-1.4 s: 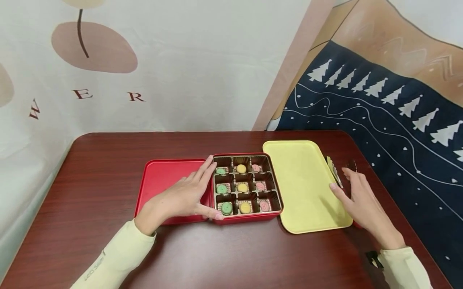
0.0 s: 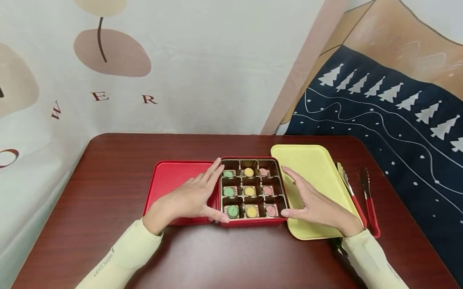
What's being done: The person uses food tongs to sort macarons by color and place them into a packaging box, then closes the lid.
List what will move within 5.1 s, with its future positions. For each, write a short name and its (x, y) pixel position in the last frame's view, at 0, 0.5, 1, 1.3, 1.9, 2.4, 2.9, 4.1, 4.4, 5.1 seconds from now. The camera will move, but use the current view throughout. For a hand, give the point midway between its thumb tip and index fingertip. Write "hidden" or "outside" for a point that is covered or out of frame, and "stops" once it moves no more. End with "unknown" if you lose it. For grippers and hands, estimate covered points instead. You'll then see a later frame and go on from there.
red square tin lid: (184, 191) (184, 191) (184, 191) (184, 191) (184, 191) (184, 191) (185, 193) (183, 162) (189, 154) (205, 118)
left hand: (220, 192) (220, 192) (204, 191) (190, 189) (163, 179) (150, 182) (144, 196) (137, 163) (145, 151) (159, 120)
right hand: (276, 190) (273, 193) (273, 192) (273, 192) (273, 194) (273, 194) (273, 195) (273, 194) (273, 194) (284, 179)

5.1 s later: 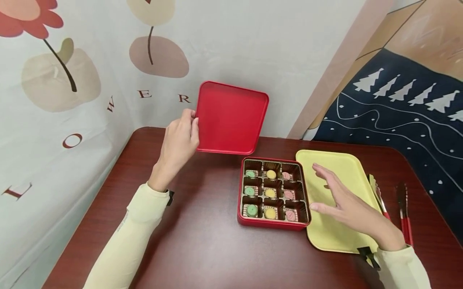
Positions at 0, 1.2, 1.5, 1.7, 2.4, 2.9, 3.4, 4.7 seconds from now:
red square tin lid: (230, 119) (278, 127) (284, 135) (284, 144) (278, 177) (273, 192) (272, 194) (273, 196)
left hand: (190, 118) (235, 126) (240, 136) (239, 146) (238, 172) (235, 187) (235, 193) (234, 209)
right hand: (305, 184) (293, 151) (298, 154) (299, 159) (297, 175) (300, 184) (298, 196) (301, 226)

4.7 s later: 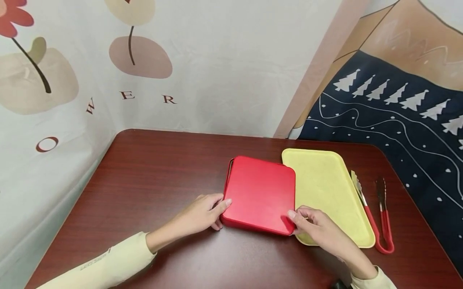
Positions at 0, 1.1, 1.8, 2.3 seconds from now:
left hand: (221, 209) (220, 215) (222, 189) (224, 171)
right hand: (286, 224) (285, 210) (287, 198) (284, 181)

